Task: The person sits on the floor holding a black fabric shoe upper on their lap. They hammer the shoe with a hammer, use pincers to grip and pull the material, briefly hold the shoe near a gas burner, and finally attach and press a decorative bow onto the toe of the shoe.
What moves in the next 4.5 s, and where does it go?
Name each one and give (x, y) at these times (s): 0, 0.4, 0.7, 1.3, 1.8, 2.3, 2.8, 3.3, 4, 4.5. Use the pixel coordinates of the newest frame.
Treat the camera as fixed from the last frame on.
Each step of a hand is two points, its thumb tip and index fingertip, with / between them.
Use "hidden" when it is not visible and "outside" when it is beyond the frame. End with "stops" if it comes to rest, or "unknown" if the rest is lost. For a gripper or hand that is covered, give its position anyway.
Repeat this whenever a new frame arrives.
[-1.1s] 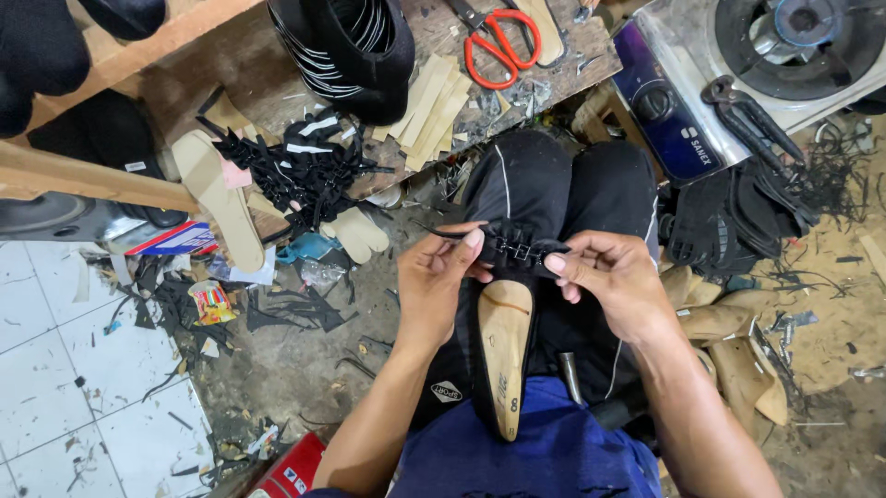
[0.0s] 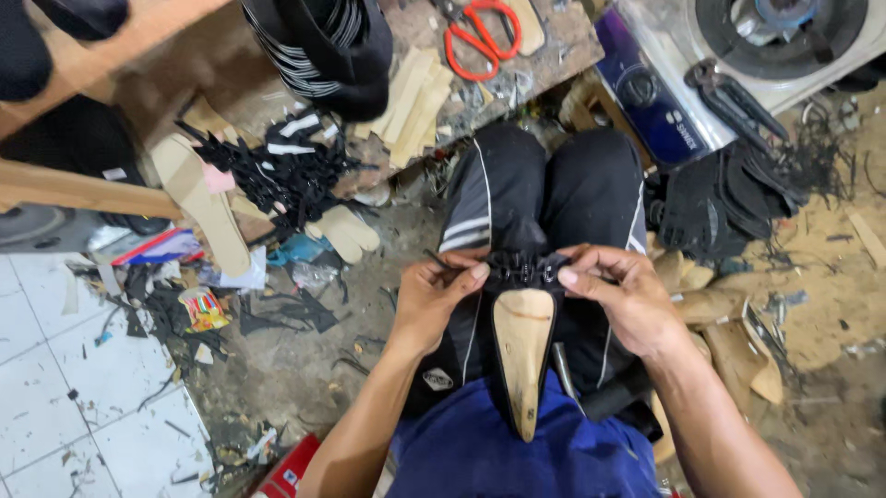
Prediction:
black shoe on a wooden last: (523, 329) (531, 334) (531, 335) (531, 338) (533, 336) (537, 343) (537, 350) (542, 350) (504, 352) (514, 354)
black decorative bow with metal buckle: (523, 268) (535, 280) (534, 283) (536, 288) (538, 284) (545, 295) (545, 306) (552, 305) (499, 320) (493, 326)
left hand: (481, 270)/(481, 267) (489, 277)/(490, 270) (489, 281)/(490, 276) (489, 284)/(487, 283) (491, 274)/(489, 274) (497, 283)/(492, 283) (492, 284)/(492, 292) (499, 282)/(497, 290) (480, 285)/(493, 288) (515, 289)/(541, 299)
right hand: (567, 276)/(569, 279) (576, 290)/(580, 293) (575, 291)/(579, 294) (581, 297)/(587, 300) (586, 293)/(591, 299) (592, 304)/(601, 307) (599, 311)/(608, 316) (604, 317)/(615, 320) (575, 347)/(583, 359) (550, 368)/(559, 333)

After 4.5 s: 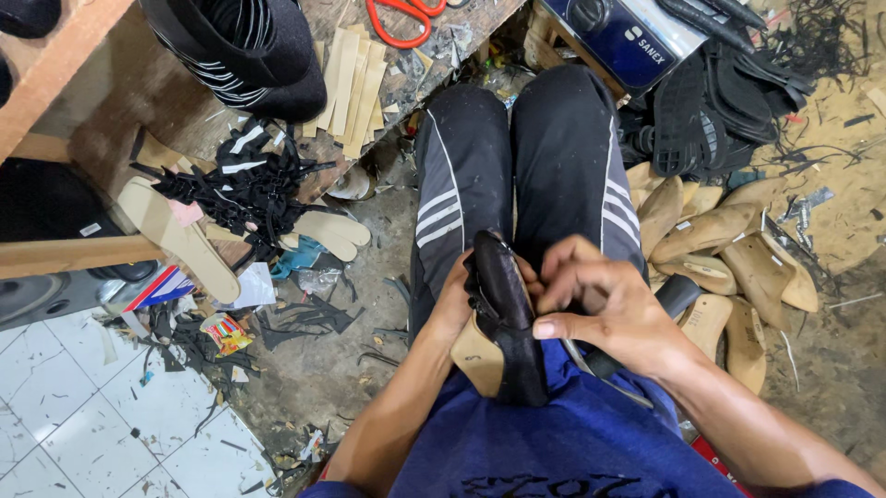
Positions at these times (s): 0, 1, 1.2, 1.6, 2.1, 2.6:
black shoe on a wooden last: (501, 322) (538, 282) (564, 291) (571, 302) (584, 319) (580, 334)
black decorative bow with metal buckle: (478, 297) (540, 243) (562, 249) (592, 274) hidden hidden
left hand: (493, 255)/(522, 260) (498, 214)/(503, 227) (530, 234)/(527, 248) (533, 252)/(536, 258) (580, 300)/(563, 266) (591, 334)/(598, 272)
right hand: (536, 330)/(541, 292) (562, 210)/(549, 163) (578, 190)/(559, 189) (613, 176)/(592, 221) (642, 227)/(625, 270) (643, 269)/(634, 309)

